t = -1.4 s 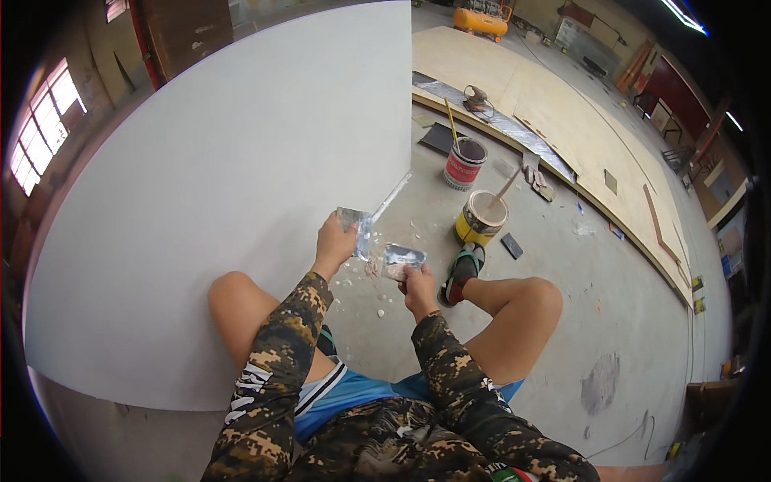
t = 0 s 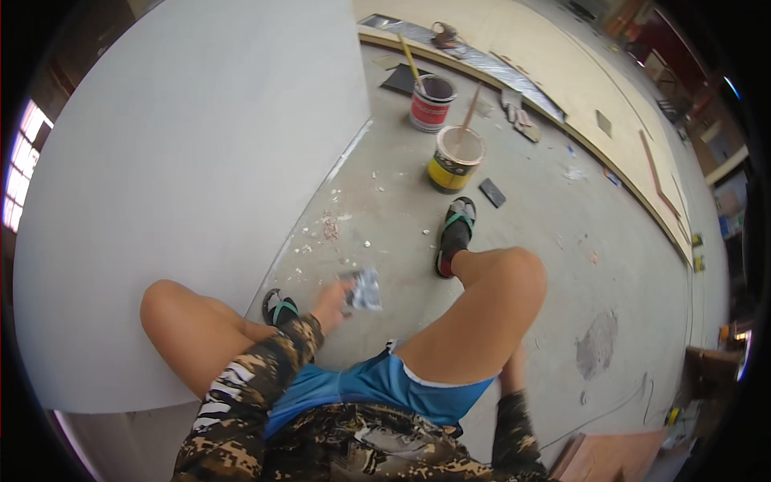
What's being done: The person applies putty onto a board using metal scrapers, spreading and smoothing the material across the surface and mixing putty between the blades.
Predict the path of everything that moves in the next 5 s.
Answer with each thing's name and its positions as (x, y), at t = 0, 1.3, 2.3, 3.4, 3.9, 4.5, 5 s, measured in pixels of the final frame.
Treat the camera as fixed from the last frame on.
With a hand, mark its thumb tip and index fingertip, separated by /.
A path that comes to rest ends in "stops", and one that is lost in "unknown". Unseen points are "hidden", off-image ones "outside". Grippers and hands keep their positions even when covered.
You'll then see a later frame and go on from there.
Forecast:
wide metal scraper blade: (361, 290) (405, 316) (363, 161) (423, 105) (413, 104) (403, 101) (421, 134)
smaller metal scraper blade: hidden hidden hidden (492, 118) (450, 162) (460, 157) (472, 127)
left hand: (352, 282)/(353, 283) (398, 311)/(403, 315) (356, 156)/(358, 153) (416, 92)/(419, 96) (407, 92)/(411, 94) (398, 92)/(400, 94) (417, 123)/(420, 126)
right hand: (501, 335)/(499, 332) (435, 242)/(433, 233) (454, 190)/(448, 188) (500, 122)/(499, 120) (460, 164)/(458, 165) (468, 159)/(468, 160) (477, 146)/(474, 129)

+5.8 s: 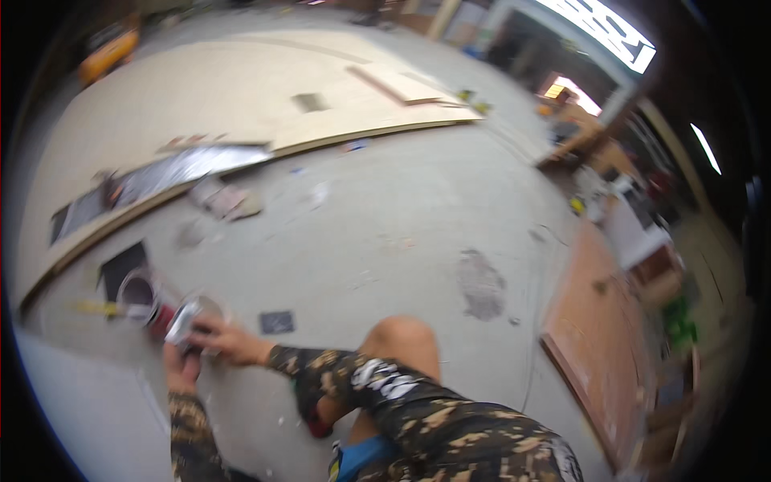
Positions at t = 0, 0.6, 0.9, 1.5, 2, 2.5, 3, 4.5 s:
wide metal scraper blade: (182, 325) (183, 339) (167, 345) (126, 355) (92, 433) (88, 434) (91, 430) (86, 437)
smaller metal scraper blade: (197, 317) (205, 323) (219, 300) (151, 338) (177, 358) (172, 353) (174, 347) (166, 353)
left hand: (179, 323)/(189, 311) (169, 338)/(175, 324) (153, 351)/(156, 337) (116, 357)/(112, 347) (93, 444)/(81, 424) (90, 439)/(77, 419) (92, 438)/(81, 414) (85, 442)/(75, 424)
right hand: (211, 352)/(187, 336) (231, 341)/(202, 335) (228, 310)/(212, 287) (173, 353)/(151, 360) (181, 351)/(180, 351) (174, 350)/(175, 348) (171, 345)/(172, 342) (166, 351)/(167, 351)

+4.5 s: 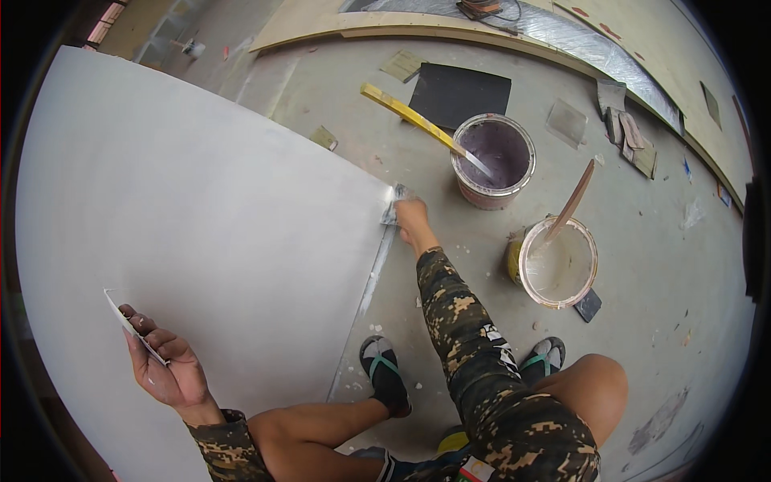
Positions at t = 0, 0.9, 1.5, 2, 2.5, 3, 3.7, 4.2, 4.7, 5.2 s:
wide metal scraper blade: (135, 328) (142, 323) (139, 321) (143, 324) (142, 322) (145, 321) (146, 325) (150, 315) (143, 323) (144, 322)
smaller metal scraper blade: (394, 206) (335, 179) (407, 214) (369, 171) (387, 241) (400, 224) (390, 214) (349, 275) (389, 254) (389, 253)
left hand: (128, 335)/(124, 303) (134, 335)/(140, 310) (129, 331)/(131, 305) (134, 336)/(135, 311) (133, 332)/(137, 310) (138, 332)/(138, 306) (139, 336)/(136, 306) (141, 325)/(146, 301) (135, 333)/(137, 306) (138, 333)/(135, 302)
right hand: (397, 206)/(398, 203) (338, 202)/(338, 177) (407, 212)/(410, 210) (363, 182)/(366, 167) (381, 252)/(382, 248) (403, 225)/(403, 221) (386, 214)/(390, 214) (351, 292)/(346, 270) (390, 251)/(392, 248) (390, 249)/(392, 247)

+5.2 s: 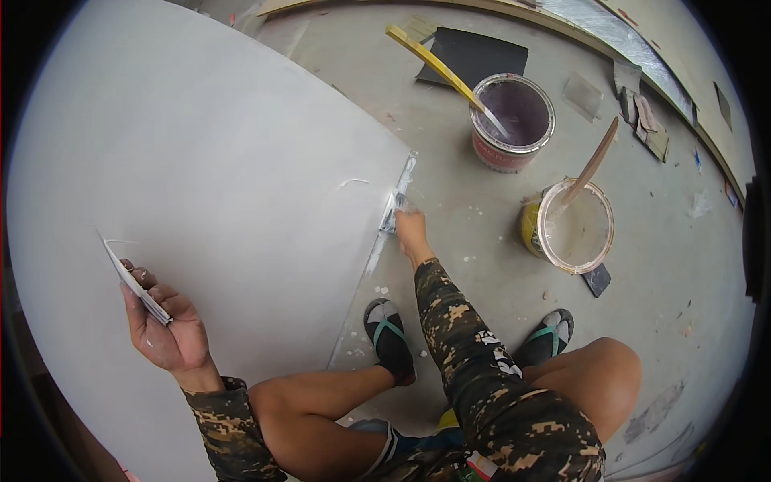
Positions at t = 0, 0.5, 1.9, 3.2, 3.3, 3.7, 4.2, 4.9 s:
wide metal scraper blade: (135, 281) (148, 275) (146, 272) (143, 280) (154, 278) (146, 281) (147, 285) (207, 264)
smaller metal scraper blade: (394, 213) (310, 245) (385, 247) (376, 260) (385, 257) (313, 316) (368, 279) (352, 240)
left hand: (128, 294)/(125, 259) (135, 291)/(141, 256) (134, 286)/(140, 251) (133, 294)/(138, 266) (142, 291)/(148, 265) (134, 295)/(139, 263) (135, 296)/(142, 270) (177, 267)/(193, 241)
right hand: (395, 208)/(397, 207) (330, 265)/(317, 235) (387, 246)/(389, 246) (374, 260)/(376, 259) (384, 256)/(385, 253) (323, 328)/(314, 311) (367, 279)/(369, 277) (353, 257)/(353, 229)

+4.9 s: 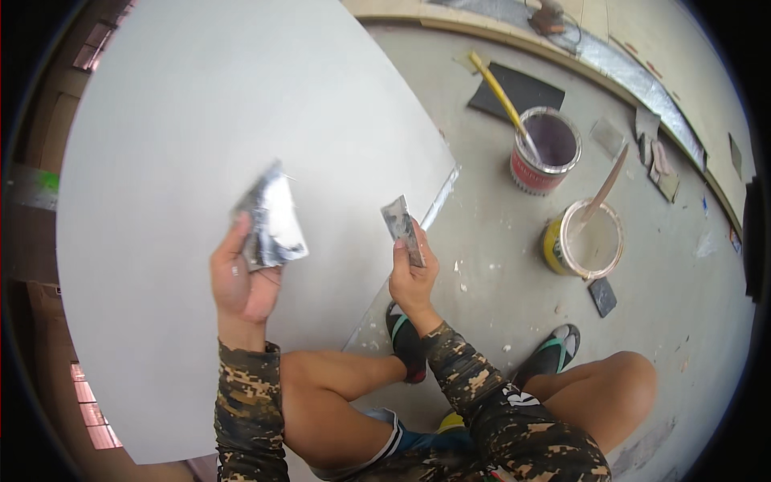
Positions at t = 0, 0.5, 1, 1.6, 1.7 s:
wide metal scraper blade: (272, 221) (318, 210) (338, 193) (334, 180) (333, 176)
smaller metal scraper blade: (402, 229) (384, 230) (454, 210) (377, 173) (372, 178)
left hand: (241, 217)/(261, 197) (293, 201)/(320, 186) (312, 181)/(338, 165) (304, 165)/(313, 150) (309, 165)/(316, 152)
right hand: (401, 245)/(406, 219) (395, 245)/(375, 219) (459, 223)/(452, 202) (415, 219)/(366, 174) (409, 215)/(356, 176)

